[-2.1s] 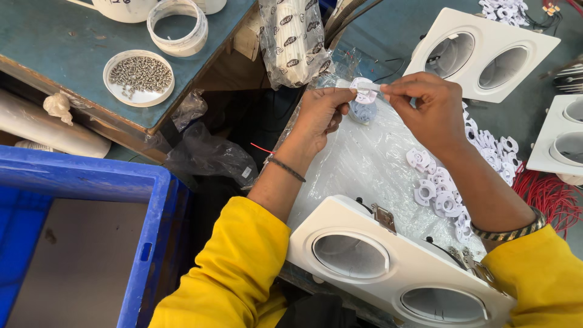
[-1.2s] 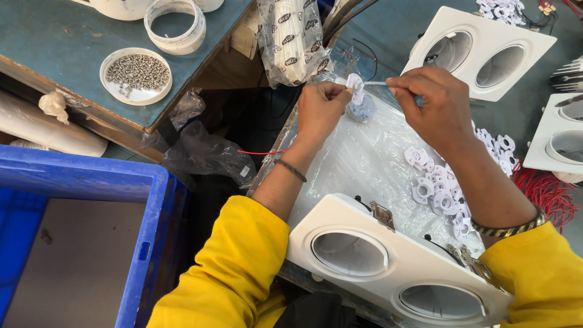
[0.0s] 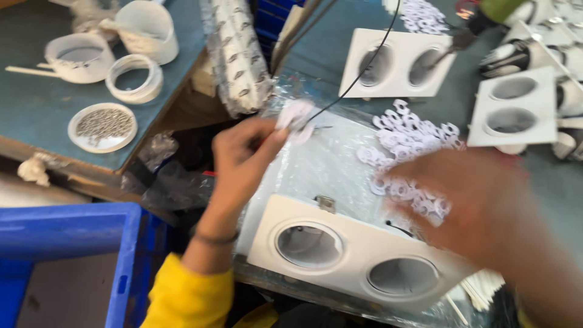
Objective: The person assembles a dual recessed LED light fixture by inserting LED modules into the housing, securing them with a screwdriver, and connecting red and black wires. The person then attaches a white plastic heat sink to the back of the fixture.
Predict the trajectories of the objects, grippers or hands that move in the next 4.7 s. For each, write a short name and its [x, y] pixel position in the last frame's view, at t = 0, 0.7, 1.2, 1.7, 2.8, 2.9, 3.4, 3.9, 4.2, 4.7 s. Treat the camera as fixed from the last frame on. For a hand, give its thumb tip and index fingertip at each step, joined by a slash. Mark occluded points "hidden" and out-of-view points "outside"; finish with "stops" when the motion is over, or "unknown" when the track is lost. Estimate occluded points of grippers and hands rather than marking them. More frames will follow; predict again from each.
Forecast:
white dual recessed light housing: [355, 255] [388, 264] [392, 267] [392, 267] [392, 267] [392, 267] [392, 267] [392, 267] [392, 267] [390, 258]
LED module in white holder with red and black wires: [297, 121] [337, 214] [362, 237] [355, 238] [347, 253] [347, 256] [342, 248] stops
left hand: [281, 136]/[280, 136] [328, 223]/[328, 218] [347, 243]/[347, 243] [343, 242]/[342, 241] [327, 266]/[328, 255] [336, 288]/[314, 262] outside/[295, 264] outside/[336, 258] outside/[325, 261] outside/[332, 260]
right hand: [394, 209]/[391, 176] [377, 237]/[370, 198] [378, 249]/[365, 220] [370, 245]/[359, 238] [372, 266]/[352, 258] [369, 272]/[351, 258] [365, 274]/[367, 269] [363, 270]/[349, 258] [361, 272]/[342, 256] [452, 277]/[408, 244]

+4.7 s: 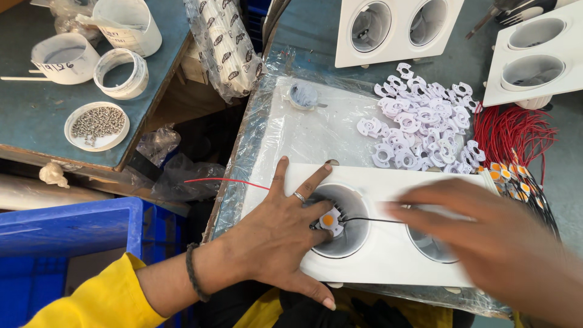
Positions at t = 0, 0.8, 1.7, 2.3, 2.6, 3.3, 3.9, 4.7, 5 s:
white dual recessed light housing: [387, 226] [385, 235] [392, 225] [403, 222] [408, 220] [390, 227] [383, 223] [385, 224] [389, 219]
LED module in white holder with red and black wires: [329, 220] [332, 224] [325, 221] [321, 225] [320, 224] [320, 225] [312, 227] [315, 223] [322, 222]
green electric screwdriver: [496, 9] [496, 9] [496, 9] [496, 9] [496, 9] [496, 9] [496, 9] [496, 9] outside
left hand: [328, 311]/[324, 232] [335, 315]/[329, 235] [329, 311]/[318, 236] [324, 314]/[313, 239] [323, 312]/[312, 237] [322, 310]/[314, 237] [318, 307]/[302, 237] [320, 305]/[310, 237] [323, 303]/[312, 235]
right hand: [447, 239]/[394, 207] [478, 226]/[474, 209] [471, 210]/[466, 207] [479, 211]/[476, 205] [491, 204]/[484, 207] [531, 172]/[532, 169] [346, 228]/[338, 225] [358, 211]/[345, 204] [496, 41]/[468, 24]

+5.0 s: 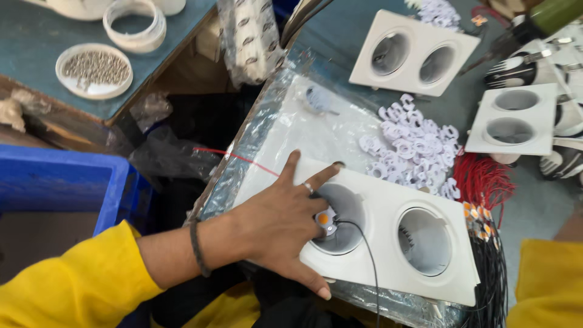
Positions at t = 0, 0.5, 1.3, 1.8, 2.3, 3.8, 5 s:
white dual recessed light housing: [380, 230] [382, 227] [380, 233] [379, 233] [380, 237] [355, 244] [378, 241]
green electric screwdriver: [547, 18] [550, 37] [464, 176] [457, 198] [458, 201] hidden [540, 136]
left hand: [320, 297]/[307, 232] [321, 294]/[309, 229] [324, 298]/[303, 229] [323, 297]/[305, 229] [322, 302]/[292, 234] [355, 267]/[351, 227] [310, 208]/[323, 192]
right hand: [521, 92]/[498, 73] outside [562, 221]/[428, 183] [530, 252]/[410, 195] [526, 251]/[405, 194] [426, 264]/[429, 256] [479, 235]/[481, 231]

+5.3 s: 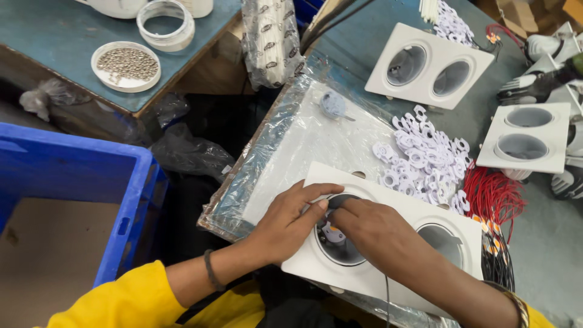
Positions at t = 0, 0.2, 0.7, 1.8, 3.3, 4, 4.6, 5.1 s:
white dual recessed light housing: [390, 242] [386, 240] [389, 239] [392, 234] [388, 232] [396, 240] [335, 238] [329, 230]
green electric screwdriver: [560, 75] [560, 75] [560, 75] [468, 142] [460, 178] [493, 102] [521, 34] [521, 34]
left hand: [327, 203]/[344, 190] [325, 199]/[342, 187] [327, 200]/[341, 188] [327, 201]/[345, 185] [324, 201]/[342, 183] [326, 213]/[338, 190] [296, 184]/[291, 125] [425, 236]/[412, 198]
right hand: [346, 233]/[335, 221] [343, 225]/[327, 215] [444, 167]/[434, 148] [569, 177]/[467, 122] [526, 218]/[426, 157] [556, 226]/[569, 189] [417, 253]/[423, 219] [416, 277]/[418, 249]

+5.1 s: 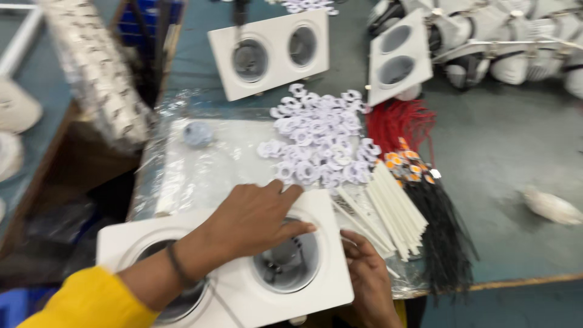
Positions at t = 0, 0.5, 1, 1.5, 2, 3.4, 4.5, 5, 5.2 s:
white dual recessed light housing: [228, 269] [224, 245] [227, 269] stops
LED chip with red and black wires: hidden hidden [361, 196] [348, 205] [264, 147] [316, 178] stops
left hand: [309, 227]/[293, 193] [307, 223]/[290, 192] [312, 211]/[321, 181] [307, 208]/[303, 199] [257, 139]/[265, 152] [309, 184]/[301, 186] [300, 180]/[295, 184] [304, 185]/[297, 189] [303, 185]/[298, 188]
right hand: [348, 257]/[343, 227] [426, 190]/[435, 184] [430, 214]/[432, 213] [375, 183]/[372, 181] [345, 192]/[346, 176] [321, 189]/[324, 160] [329, 178]/[326, 158] stops

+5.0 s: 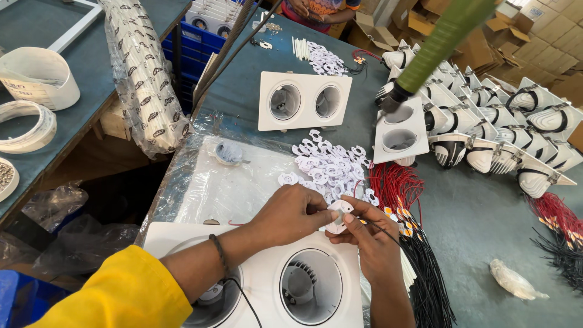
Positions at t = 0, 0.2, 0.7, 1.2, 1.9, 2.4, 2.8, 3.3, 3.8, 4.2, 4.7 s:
thin paste applicator stick: [243, 161] [243, 161] [243, 161] [243, 152] [245, 148] [249, 149] [248, 151] [249, 140] [337, 104] [354, 201] [341, 204]
LED chip with red and black wires: [338, 217] [342, 215] [334, 169] [336, 157] [338, 154] [341, 154] [341, 152] [339, 152] [336, 172] [337, 202] [333, 206]
white plastic LED holder ring: [339, 216] [342, 214] [333, 165] [335, 156] [337, 151] [340, 152] [340, 150] [338, 151] [336, 173] [336, 204] [333, 207]
left hand: [333, 217]/[321, 220] [333, 216]/[324, 219] [326, 177]/[318, 181] [331, 164]/[326, 167] [333, 164]/[331, 169] [336, 165]/[333, 171] [336, 164]/[334, 166] [335, 163]/[332, 167] [333, 174]/[328, 178] [326, 200]/[327, 208] [326, 204]/[324, 211]
right hand: [347, 216]/[343, 199] [350, 216]/[345, 199] [322, 178]/[314, 166] [251, 153]/[252, 148] [257, 140]/[258, 139] [259, 145]/[261, 147] [262, 147]/[262, 149] [266, 137]/[263, 138] [356, 109]/[351, 102] [372, 206]/[367, 197] [357, 211]/[351, 204]

